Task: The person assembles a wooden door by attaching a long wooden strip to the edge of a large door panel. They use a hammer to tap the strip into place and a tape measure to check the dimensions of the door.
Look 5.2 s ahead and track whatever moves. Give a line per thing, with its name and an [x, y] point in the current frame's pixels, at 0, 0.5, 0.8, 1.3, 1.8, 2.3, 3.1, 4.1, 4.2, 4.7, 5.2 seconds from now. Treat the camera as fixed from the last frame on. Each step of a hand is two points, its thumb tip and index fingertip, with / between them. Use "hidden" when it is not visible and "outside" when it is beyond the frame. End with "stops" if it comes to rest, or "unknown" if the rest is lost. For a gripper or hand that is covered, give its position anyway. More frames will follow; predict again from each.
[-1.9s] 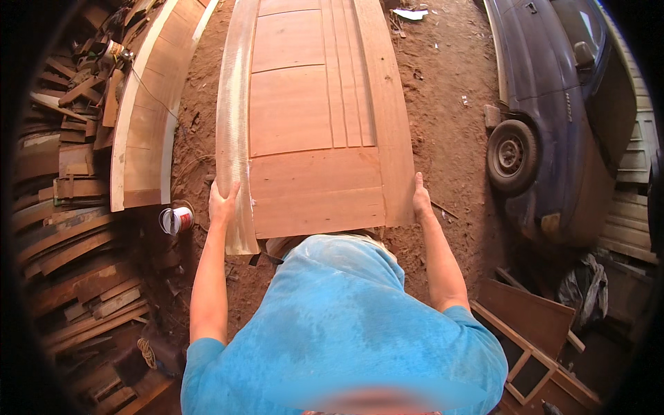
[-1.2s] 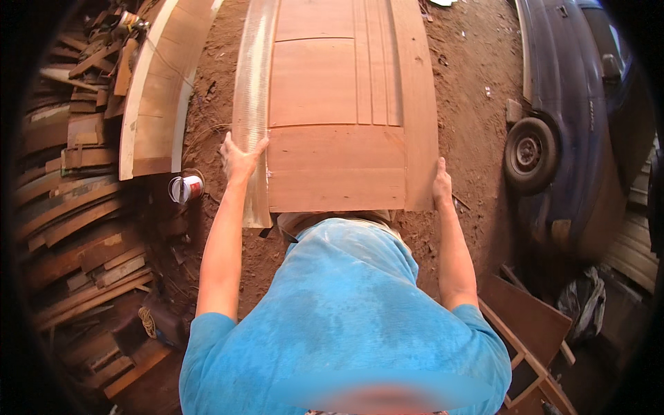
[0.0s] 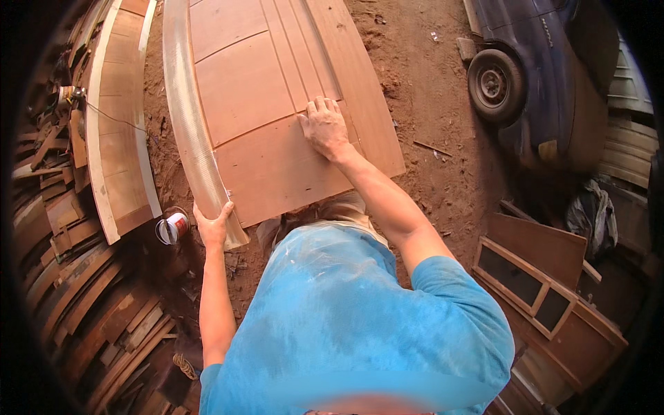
long pale wooden strip: [182, 93] [198, 95] [197, 94] [195, 107] [198, 96] [200, 91] [198, 74] [188, 59] stops
left hand: [230, 204]/[200, 195] [225, 178]/[184, 174] [219, 159]/[179, 161] [239, 218]/[198, 206] [241, 215]/[199, 207] [240, 218]/[199, 204] [206, 256]/[213, 258] [111, 215]/[122, 203] [99, 218]/[108, 207] [112, 186]/[114, 191] [127, 145]/[128, 139]
right hand: [301, 114]/[312, 106] [328, 123]/[333, 111] [352, 133]/[358, 123] [340, 190]/[338, 200] [317, 185]/[313, 189] [291, 196]/[290, 200] [241, 240]/[244, 242] [115, 237]/[106, 224] [121, 208]/[120, 196] [153, 123]/[161, 119] [192, 157]/[194, 161]

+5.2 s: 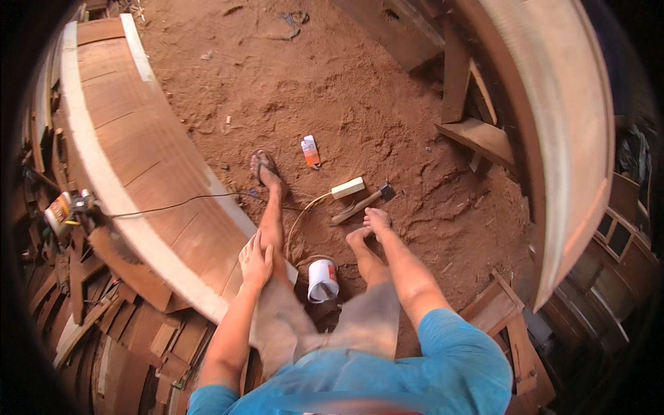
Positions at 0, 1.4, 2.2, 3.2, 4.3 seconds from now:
wooden-handled axe-head hammer: [363, 204] [487, 342] [549, 322] [569, 300] [568, 303]
left hand: [268, 246]/[255, 233] [511, 321]/[547, 300] [527, 304]/[557, 279] [584, 238]/[595, 213] [586, 230]/[597, 204]
right hand: [365, 208]/[365, 210] [493, 327]/[486, 327] [552, 305]/[548, 308] [571, 286]/[566, 285] [567, 294]/[561, 291]

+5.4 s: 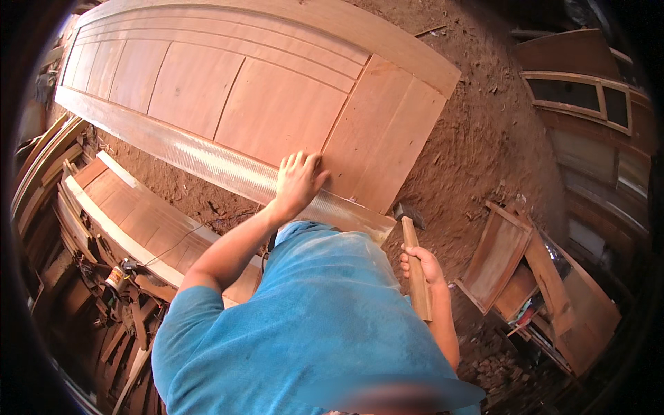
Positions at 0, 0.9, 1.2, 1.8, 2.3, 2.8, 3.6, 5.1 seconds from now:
wooden-handled axe-head hammer: [414, 257] [448, 208] [445, 182] [455, 169] [437, 170] [367, 138] stops
left hand: [327, 173]/[320, 150] [337, 138]/[314, 103] unknown
right hand: [409, 247]/[403, 247] [446, 193]/[440, 195] [442, 164]/[437, 166] [452, 150]/[447, 151] [430, 160]/[430, 159] [372, 152]/[378, 159] [245, 223]/[260, 222] [111, 225]/[113, 221]

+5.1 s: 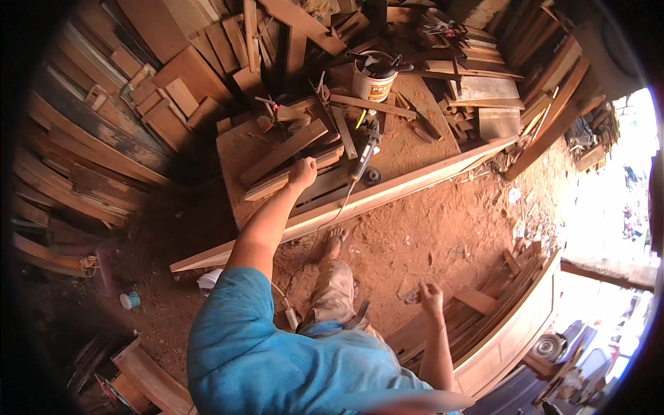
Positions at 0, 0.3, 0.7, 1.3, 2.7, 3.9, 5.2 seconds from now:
long pale wooden strip: [508, 327] [508, 327] [508, 327] [508, 327] [508, 327] [508, 327] [491, 322]
wooden-handled axe-head hammer: outside outside outside outside outside outside [496, 338]
turquoise tape measure: hidden hidden [304, 139] [301, 136] [431, 398] [423, 409] [423, 409]
short brown wooden plank: [282, 153] [283, 145] [276, 142] [301, 122] hidden hidden hidden
left hand: [314, 163]/[313, 163] [306, 156]/[303, 144] [308, 149]/[297, 137] [299, 137]/[296, 126] [496, 330]/[489, 323] [465, 328]/[455, 320] [519, 285]/[515, 295]
right hand: [421, 284]/[419, 289] [421, 279]/[419, 285] [413, 271]/[413, 278] [410, 298]/[407, 302] [427, 397]/[417, 401] outside [490, 338]/[485, 344]

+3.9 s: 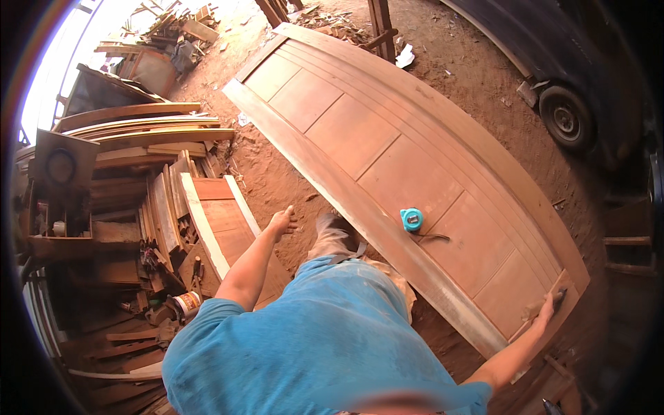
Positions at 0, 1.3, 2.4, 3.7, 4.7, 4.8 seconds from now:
long pale wooden strip: [348, 199] [265, 120] [270, 123] [233, 63] [350, 227] [350, 227]
wooden-handled axe-head hammer: [539, 314] [247, 143] [238, 135] [207, 85] [204, 80] [204, 86]
left hand: [290, 205]/[294, 213] [264, 121]/[275, 118] [272, 121]/[283, 121] [241, 80]/[239, 95] [262, 62]/[266, 71] [263, 63]/[267, 70]
right hand: [546, 294]/[543, 298] [267, 191]/[279, 189] [268, 183]/[276, 172] [226, 111]/[225, 109] [226, 109]/[222, 107] [226, 115]/[222, 112]

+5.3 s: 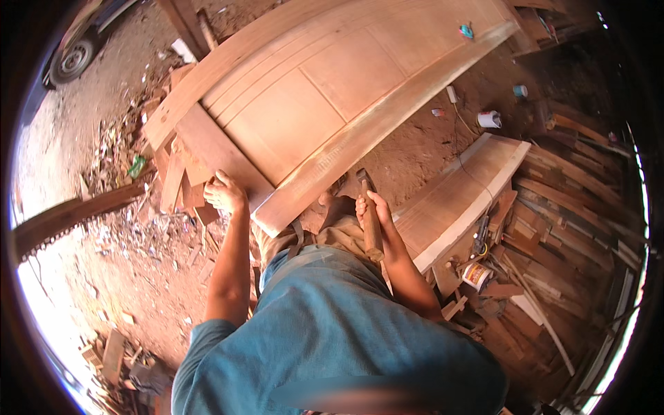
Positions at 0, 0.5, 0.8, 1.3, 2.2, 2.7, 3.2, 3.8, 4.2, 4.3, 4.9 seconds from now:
wooden-handled axe-head hammer: [370, 213] [403, 157] [431, 152] [449, 133] [474, 99] [484, 92] [481, 73] [352, 41] [334, 72] [344, 68] [339, 73]
turquoise tape measure: [466, 31] [466, 31] [466, 31] [466, 31] [466, 31] [466, 31] [466, 31] [459, 37] [438, 31] [428, 35] [412, 75]
left hand: [228, 166]/[222, 174] [370, 157]/[353, 118] [363, 160]/[349, 123] [372, 143]/[360, 111] [366, 8]/outside [361, 9]/outside [385, 11]/outside [364, 51]/[348, 39] [338, 94]/[327, 72] [351, 84]/[337, 65] [375, 55]/[372, 62]
right hand: [370, 190]/[363, 197] [406, 138]/[402, 145] [430, 134]/[426, 139] [448, 118]/[443, 123] [468, 90]/[467, 93] [476, 80]/[476, 84] [474, 62]/[470, 67] [459, 41]/[458, 28] [433, 30]/[431, 29] [424, 35]/[418, 34] [414, 75]/[402, 65]

